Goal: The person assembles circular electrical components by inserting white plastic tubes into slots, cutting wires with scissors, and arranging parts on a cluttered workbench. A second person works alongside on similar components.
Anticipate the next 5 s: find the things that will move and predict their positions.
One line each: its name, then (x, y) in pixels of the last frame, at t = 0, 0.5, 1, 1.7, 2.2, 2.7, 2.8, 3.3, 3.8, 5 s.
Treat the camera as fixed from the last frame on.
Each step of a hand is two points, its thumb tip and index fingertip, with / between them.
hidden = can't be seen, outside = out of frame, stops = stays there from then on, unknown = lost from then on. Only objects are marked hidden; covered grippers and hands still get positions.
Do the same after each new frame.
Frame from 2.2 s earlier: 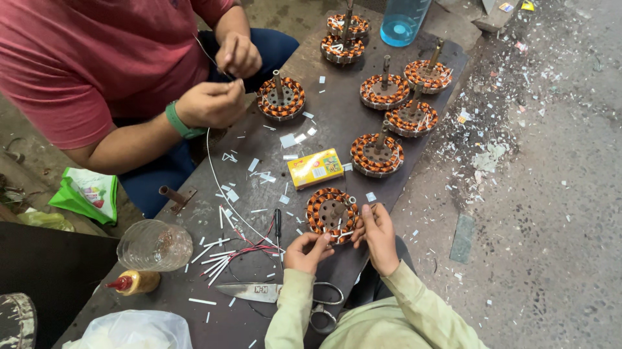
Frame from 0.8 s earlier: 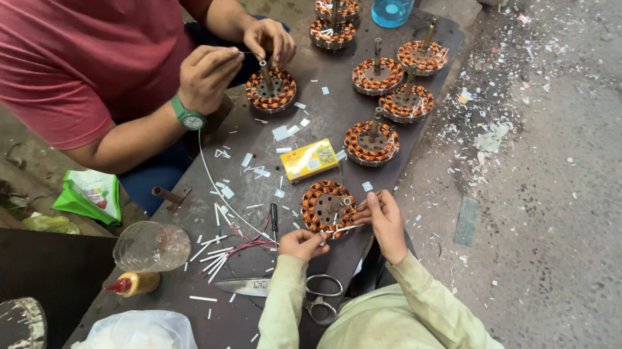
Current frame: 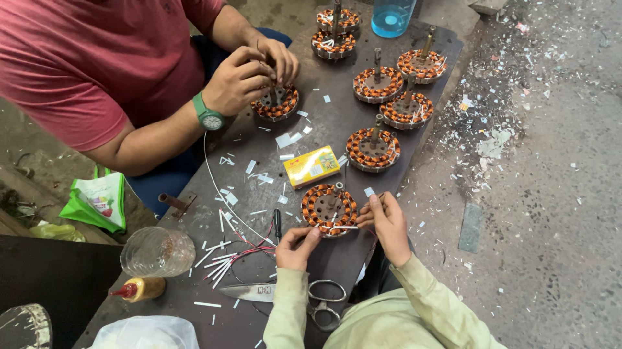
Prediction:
left hand: (314, 232)/(312, 230) (319, 234)/(316, 234) (319, 234)/(316, 235) (316, 227)/(316, 231) (325, 224)/(319, 234) (322, 217)/(316, 227) (320, 220)/(315, 226) (321, 221)/(318, 223) (319, 220)/(307, 221) (319, 218)/(299, 208)
right hand: (374, 197)/(369, 207) (376, 196)/(371, 207) (373, 196)/(372, 207) (370, 192)/(369, 202) (372, 191)/(369, 201) (373, 188)/(370, 197) (374, 187)/(371, 196) (372, 178)/(369, 189) (365, 165)/(361, 174) (328, 191)/(332, 177)

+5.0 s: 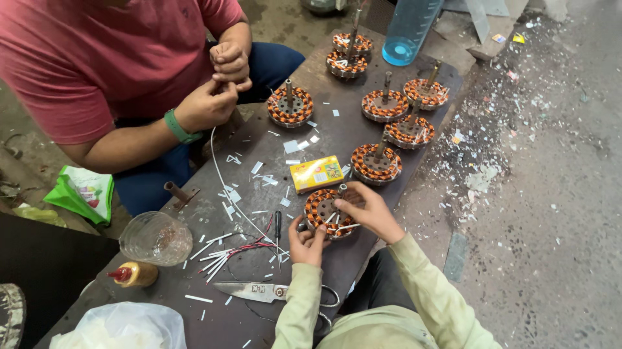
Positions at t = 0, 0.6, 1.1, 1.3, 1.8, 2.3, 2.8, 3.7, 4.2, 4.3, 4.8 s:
copper-wound stator with white tubes and red wire: (330, 213) (317, 278) (290, 311) outside outside outside outside stops
copper-wound stator with grey core: hidden outside outside outside outside outside outside (264, 308) (330, 216) (326, 216) (316, 194)
copper-wound stator with shaft: (376, 163) (376, 163) (376, 163) (376, 163) (376, 163) (376, 163) (376, 163) (376, 163) (376, 163) (376, 163) (370, 176)
left hand: (322, 229)/(302, 218) (316, 282)/(305, 268) (288, 339)/(274, 333) outside outside outside outside (282, 290)/(280, 280) (332, 215)/(330, 210) (325, 216)/(324, 212) (315, 196)/(310, 180)
right hand: (338, 202)/(342, 189) (317, 270)/(317, 262) (305, 294)/(300, 284) (315, 269)/(304, 246) (336, 250)/(337, 230) (323, 257)/(321, 244) (302, 285)/(298, 272) (332, 290)/(336, 279) (408, 230)/(409, 226) (407, 201)/(408, 193) (381, 148)/(387, 143)

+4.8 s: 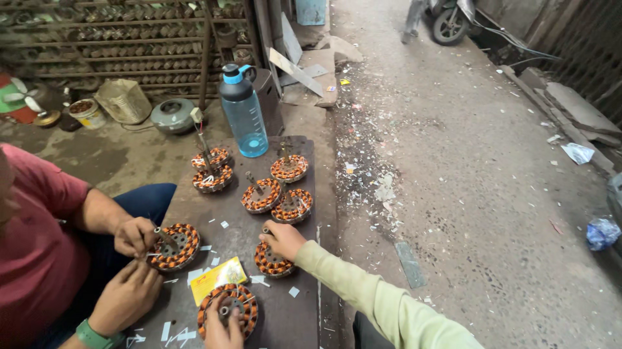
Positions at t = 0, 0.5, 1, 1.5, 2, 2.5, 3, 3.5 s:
copper-wound stator with shaft: (276, 257) (302, 340) outside outside outside stops
right hand: (258, 237)/(262, 229) (285, 323)/(289, 312) outside outside/(275, 345) outside outside outside outside

